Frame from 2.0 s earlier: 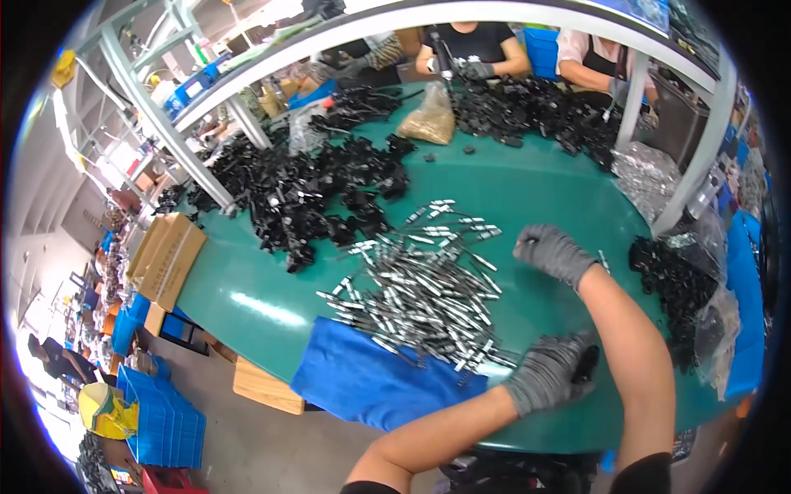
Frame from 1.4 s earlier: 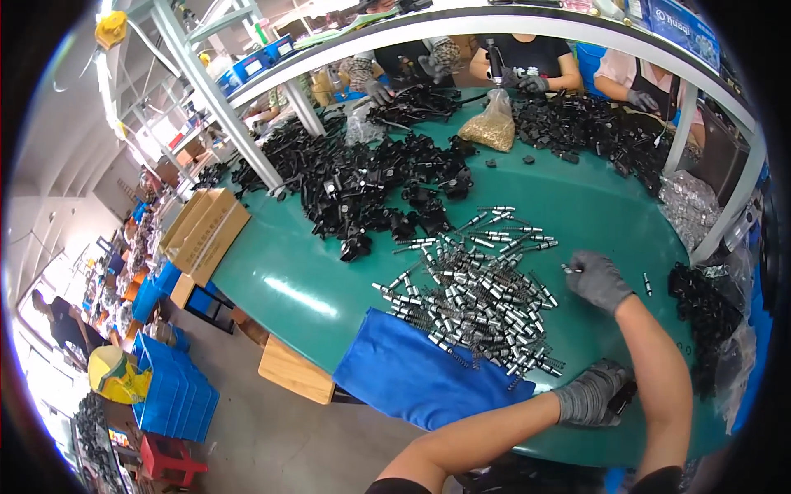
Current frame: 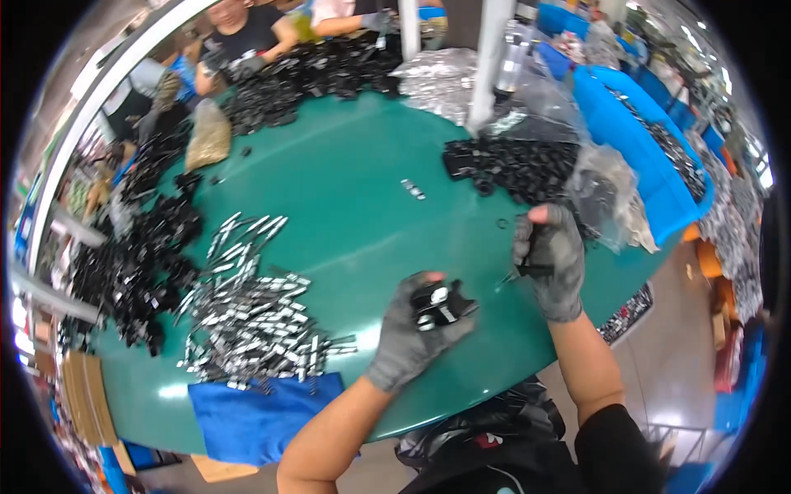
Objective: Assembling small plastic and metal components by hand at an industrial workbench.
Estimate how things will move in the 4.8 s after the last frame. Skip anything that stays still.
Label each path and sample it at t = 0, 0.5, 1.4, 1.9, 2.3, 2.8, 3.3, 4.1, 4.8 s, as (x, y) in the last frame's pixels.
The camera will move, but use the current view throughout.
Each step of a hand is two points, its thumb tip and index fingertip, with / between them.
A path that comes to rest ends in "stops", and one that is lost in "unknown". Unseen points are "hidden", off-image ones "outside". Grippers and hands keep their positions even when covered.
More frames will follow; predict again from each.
black cylinder housing: (441, 305) (463, 316) (456, 323) (456, 321) (454, 323) (461, 316) (477, 323) (483, 333) (464, 319)
black-handled circlip pliers: (529, 267) (531, 199) (531, 223) (534, 224) (521, 220) (532, 264) (498, 319) (495, 329) (512, 198)
silver piston with spring: (439, 295) (442, 304) (448, 320) (449, 318) (448, 321) (457, 312) hidden hidden (460, 315)
small black circlip: (503, 224) (503, 224) (509, 253) (508, 253) (500, 245) (515, 280) hidden hidden hidden
left hand: (470, 326)/(440, 277) (469, 344)/(463, 298) (469, 351)/(448, 299) (477, 348)/(447, 300) (472, 351)/(447, 301) (481, 344)/(453, 293) (499, 347)/(472, 300) (501, 356)/(476, 310) (479, 346)/(456, 298)
right hand: (560, 237)/(541, 214) (549, 169)/(531, 152) (557, 186)/(537, 165) (552, 189)/(534, 170) (543, 189)/(533, 161) (537, 243)/(530, 216) (595, 346)/(544, 260) (536, 327)/(532, 266) (501, 201)/(506, 191)

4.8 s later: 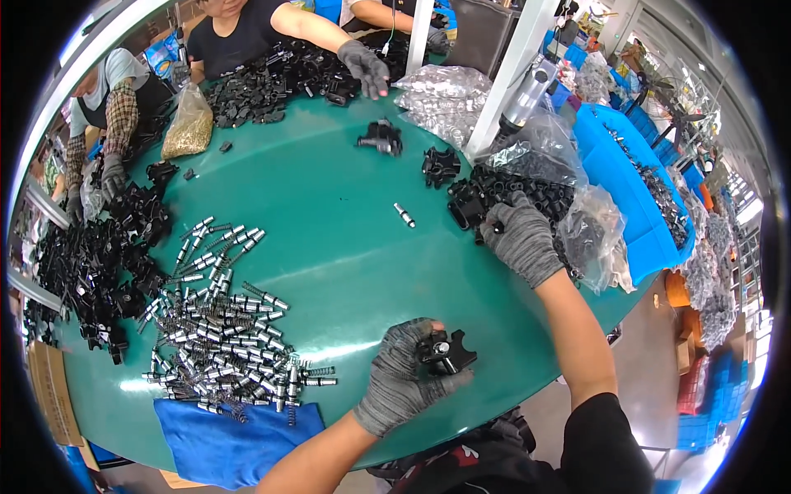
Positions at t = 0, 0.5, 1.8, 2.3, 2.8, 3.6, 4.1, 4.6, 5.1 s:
black cylinder housing: (445, 352) (442, 345) (447, 351) (448, 350) (450, 350) (129, 257) hidden hidden hidden
black-handled circlip pliers: (499, 228) (515, 289) (488, 372) (498, 357) (511, 353) (540, 303) (559, 255) (501, 305) (467, 333)
silver piston without spring: (404, 215) (404, 215) (404, 215) (404, 215) (404, 215) (404, 215) (404, 215) (345, 343) hidden
left hand: (459, 379)/(438, 331) (454, 369)/(434, 315) (465, 383)/(443, 310) (462, 373)/(442, 345) (460, 375)/(437, 347) (154, 238)/(116, 229) (477, 320)/(459, 290) (348, 362)/(336, 352) (150, 343)/(145, 343)
right hand: (488, 230)/(494, 221) (483, 297)/(489, 287) (549, 401)/(486, 322) (551, 353)/(535, 265) (515, 300)/(550, 260) (564, 288)/(555, 246) (556, 249)/(572, 222) (477, 312)/(481, 273) (425, 355)/(406, 329)

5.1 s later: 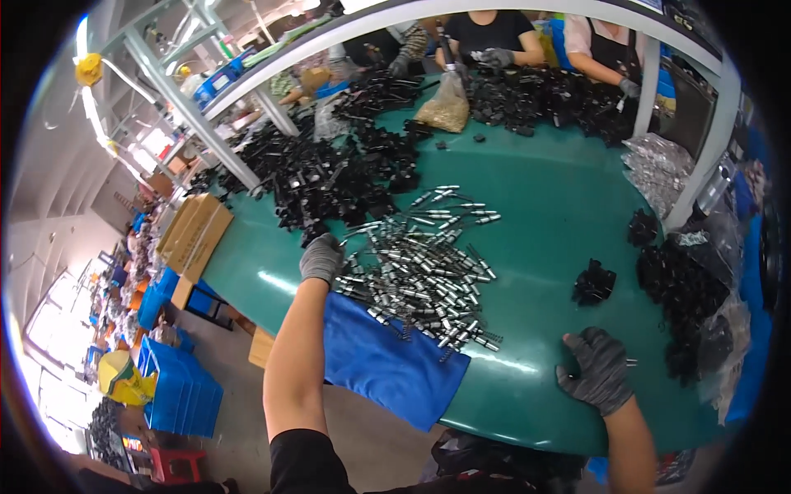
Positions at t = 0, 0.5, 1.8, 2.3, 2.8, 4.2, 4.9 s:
black cylinder housing: (593, 284) (593, 284) (589, 345) (589, 350) (595, 356) (579, 373) (594, 376)
black-handled circlip pliers: (606, 366) (611, 362) (599, 254) (626, 339) (699, 330) (678, 324) (661, 353)
silver piston with spring: hidden hidden hidden hidden (589, 348) (581, 370) (594, 372)
small black circlip: hidden hidden hidden hidden (673, 314) (663, 325) (646, 348)
left hand: (342, 248)/(336, 246) (543, 274)/(544, 234) (583, 332)/(594, 312) (596, 380)/(598, 330) (584, 386)/(601, 320) (574, 404)/(590, 352) (591, 408)/(603, 354)
right hand: (566, 369)/(569, 336) (566, 367)/(570, 338) (599, 267)/(599, 254) (625, 361)/(623, 342) (717, 324)/(724, 290) (710, 310)/(707, 287) (678, 341)/(692, 314)

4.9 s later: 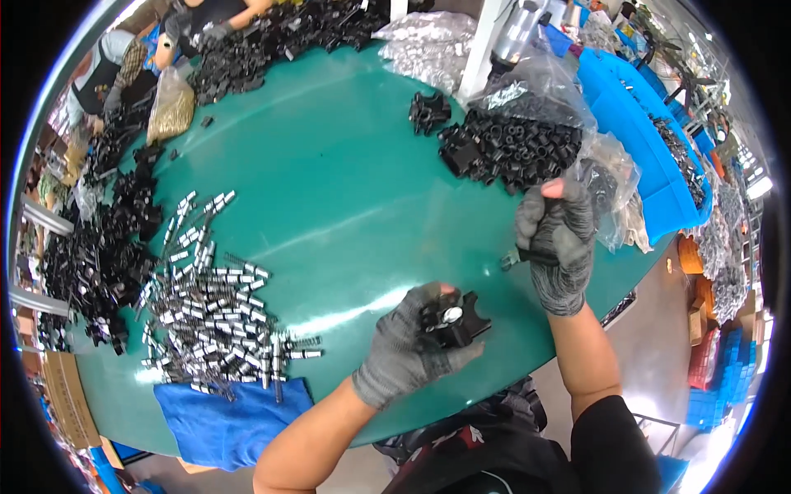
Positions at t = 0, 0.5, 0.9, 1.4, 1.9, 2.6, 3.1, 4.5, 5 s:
black cylinder housing: (455, 320) (463, 313) (454, 320) (450, 310) (436, 298) (441, 299) (448, 303) hidden hidden
black cylinder housing: hidden hidden (299, 225) (299, 225) (299, 225) (299, 225) (299, 225) (299, 225) (430, 279)
black-handled circlip pliers: (531, 253) (495, 350) (494, 342) (541, 187) (489, 279) (510, 319) (474, 316) (479, 239) (482, 247)
silver piston with spring: (452, 315) (450, 311) (447, 307) (444, 303) (441, 291) hidden hidden hidden hidden
left hand: (478, 355)/(451, 289) (488, 338)/(460, 281) (486, 347)/(455, 290) (474, 338)/(448, 283) (462, 332)/(421, 254) (469, 330)/(424, 248) (470, 335)/(439, 297) (155, 215)/(134, 201) (441, 303)/(433, 267)
right hand: (550, 227)/(554, 188) (554, 367)/(551, 262) (526, 340)/(515, 277) (499, 183)/(497, 166) (466, 278)/(460, 271) (632, 176)/(505, 154) (553, 325)/(502, 180) (507, 163)/(471, 162) (499, 168)/(463, 169)

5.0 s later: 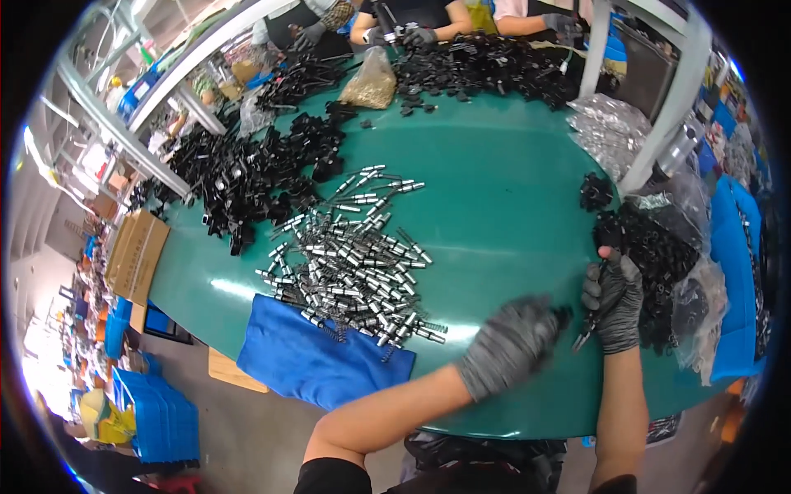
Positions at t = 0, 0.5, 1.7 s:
black cylinder housing: (554, 321) (563, 394) (545, 338)
black-handled circlip pliers: (595, 316) (440, 241) hidden
silver piston with spring: hidden (429, 248) (524, 315)
left hand: (548, 345)/(558, 314) (556, 409)/(577, 369) (540, 359)/(538, 309)
right hand: (630, 260)/(606, 250) (440, 251)/(443, 245) (611, 374)/(637, 351)

